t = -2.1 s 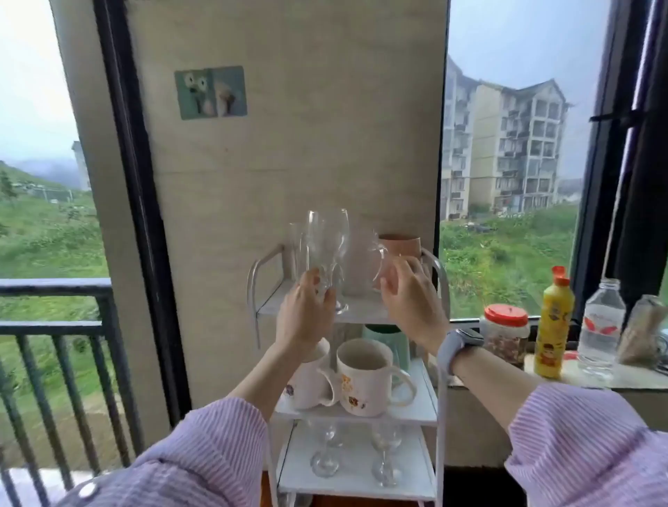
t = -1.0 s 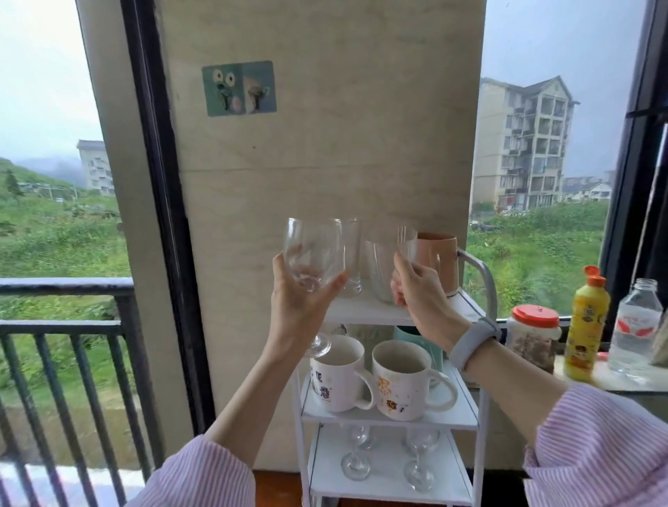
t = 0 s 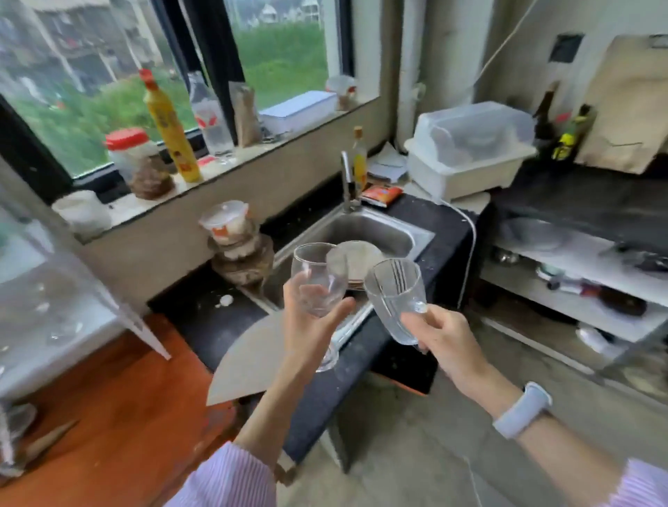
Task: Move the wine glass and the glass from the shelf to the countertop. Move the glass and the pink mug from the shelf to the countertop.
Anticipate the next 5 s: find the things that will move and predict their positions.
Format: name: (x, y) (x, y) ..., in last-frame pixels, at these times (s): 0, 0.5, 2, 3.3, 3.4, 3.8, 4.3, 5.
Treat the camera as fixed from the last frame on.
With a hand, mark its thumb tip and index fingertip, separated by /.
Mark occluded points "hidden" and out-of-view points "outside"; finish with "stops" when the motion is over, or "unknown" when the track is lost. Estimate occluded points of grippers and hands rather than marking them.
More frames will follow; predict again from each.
clear wine glass: (320, 291) (598, 264) outside outside stops
ribbed glass mug: (398, 299) outside outside stops
left hand: (359, 299)/(330, 272) (639, 280)/(600, 254) outside outside (660, 157)/(652, 148) (561, 147)/(548, 141) (478, 266)/(446, 261) outside
right hand: (409, 314)/(422, 336) outside outside outside outside (593, 136)/(578, 137) (484, 233)/(464, 240) (2, 300)/(15, 314)

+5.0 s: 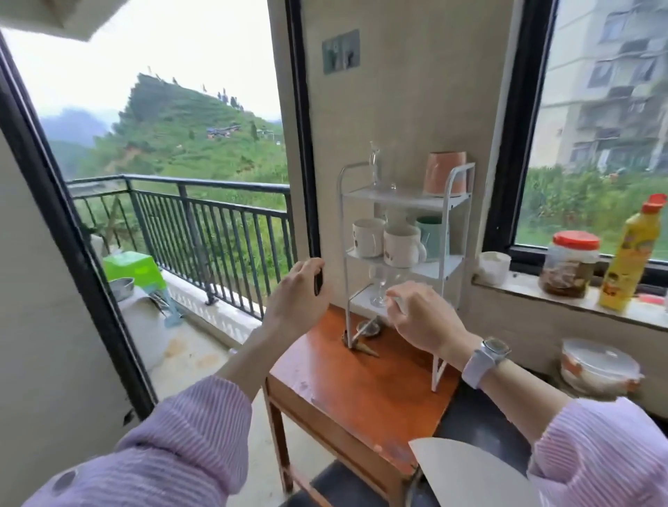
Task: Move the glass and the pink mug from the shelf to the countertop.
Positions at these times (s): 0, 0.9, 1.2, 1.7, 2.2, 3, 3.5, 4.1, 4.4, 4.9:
tall clear glass mug: (382, 165) (382, 165) (372, 161) (360, 161) (350, 168) outside hidden hidden hidden hidden
pink ceramic mug: (445, 174) (445, 174) (437, 175) (422, 173) (410, 170) outside hidden hidden hidden hidden
left hand: (327, 275)/(324, 260) (382, 159)/(382, 163) (381, 148)/(380, 161) (366, 153)/(357, 168) (360, 168)/(348, 182) outside unknown
right hand: (391, 294)/(392, 302) (427, 163)/(445, 170) (436, 167)/(431, 170) (425, 169)/(420, 179) (410, 171)/(410, 186) outside unknown

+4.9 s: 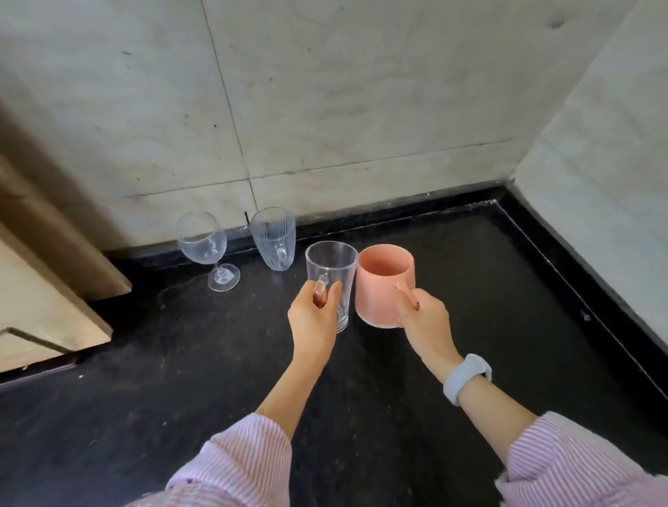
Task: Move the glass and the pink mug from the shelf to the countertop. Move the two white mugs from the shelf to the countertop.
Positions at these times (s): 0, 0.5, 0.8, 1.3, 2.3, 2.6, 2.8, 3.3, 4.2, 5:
tall clear glass mug: (331, 282) (332, 233) (326, 225) stops
pink ceramic mug: (384, 285) (373, 241) (371, 234) stops
left hand: (335, 284)/(322, 307) (336, 241)/(333, 257) (332, 240)/(340, 241) (335, 255)/(318, 241) unknown
right hand: (399, 285)/(402, 314) (386, 246)/(384, 265) (386, 239)/(380, 251) (378, 253)/(387, 243) unknown

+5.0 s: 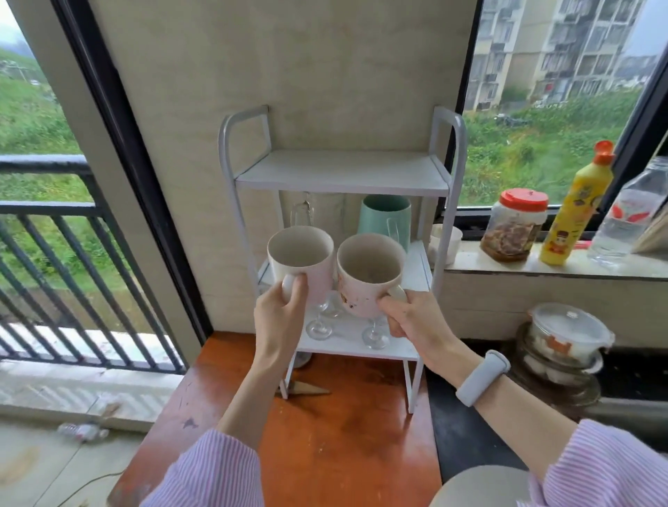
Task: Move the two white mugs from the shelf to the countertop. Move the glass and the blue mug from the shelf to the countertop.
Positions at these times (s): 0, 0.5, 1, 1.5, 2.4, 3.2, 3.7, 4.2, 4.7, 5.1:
white mug with dark print: (302, 264) (475, 438) hidden hidden hidden hidden hidden hidden hidden hidden
white mug with orange print: (371, 275) (573, 474) hidden hidden hidden hidden hidden hidden hidden hidden
left hand: (301, 274)/(298, 303) (470, 462)/(465, 503) unknown
right hand: (378, 299)/(393, 312) outside unknown

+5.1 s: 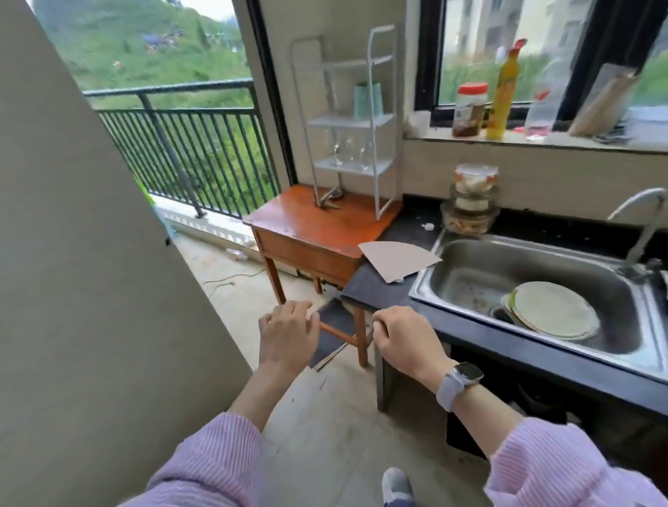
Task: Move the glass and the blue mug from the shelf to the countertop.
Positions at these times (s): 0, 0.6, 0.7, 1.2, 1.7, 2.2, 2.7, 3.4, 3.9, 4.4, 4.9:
textured glass mug: hidden (344, 97) (344, 97) (344, 97) (344, 97) (330, 92) (318, 99) (423, 172) outside hidden hidden
blue-green ceramic mug: (367, 101) (367, 101) (367, 101) (367, 101) (367, 101) (351, 103) (338, 108) (439, 206) outside hidden hidden
left hand: (312, 312)/(309, 304) (304, 201)/(303, 203) (305, 186)/(305, 188) (322, 111)/(326, 109) (338, 98)/(337, 100) (331, 91)/(326, 104) (323, 108)/(310, 118) (433, 199)/(402, 196) outside unknown
right hand: (374, 318)/(374, 324) (339, 202)/(339, 207) (337, 186)/(338, 191) (342, 117)/(348, 105) (366, 103)/(375, 98) (355, 104)/(352, 106) (345, 117)/(342, 122) (452, 231)/(443, 244) outside unknown

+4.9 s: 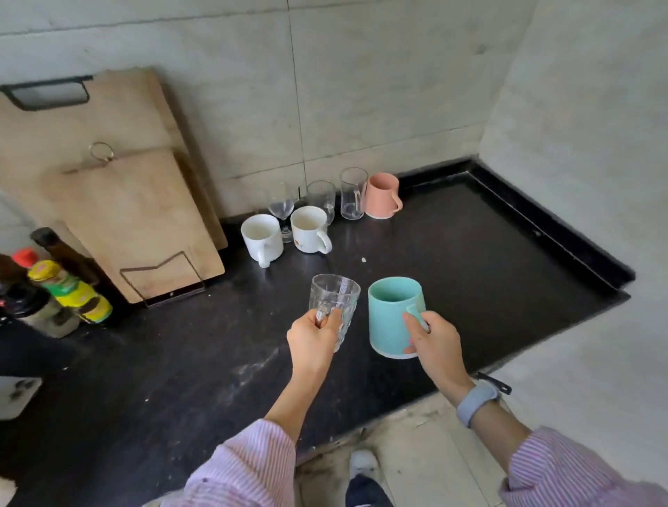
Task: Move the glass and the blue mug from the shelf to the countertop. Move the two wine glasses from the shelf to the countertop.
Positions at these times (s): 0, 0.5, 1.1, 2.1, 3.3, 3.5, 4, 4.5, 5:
textured glass mug: (333, 307) (368, 198) (360, 183) (345, 228) hidden hidden hidden hidden hidden
blue-green ceramic mug: (397, 317) (395, 216) (382, 200) (378, 232) hidden hidden hidden hidden hidden
left hand: (335, 309)/(319, 332) (361, 232)/(354, 246) (352, 228)/(361, 236) (206, 491)/(192, 476) unknown
right hand: (407, 313)/(412, 334) (399, 236)/(403, 248) (392, 231)/(389, 238) (257, 426)/(246, 423) unknown

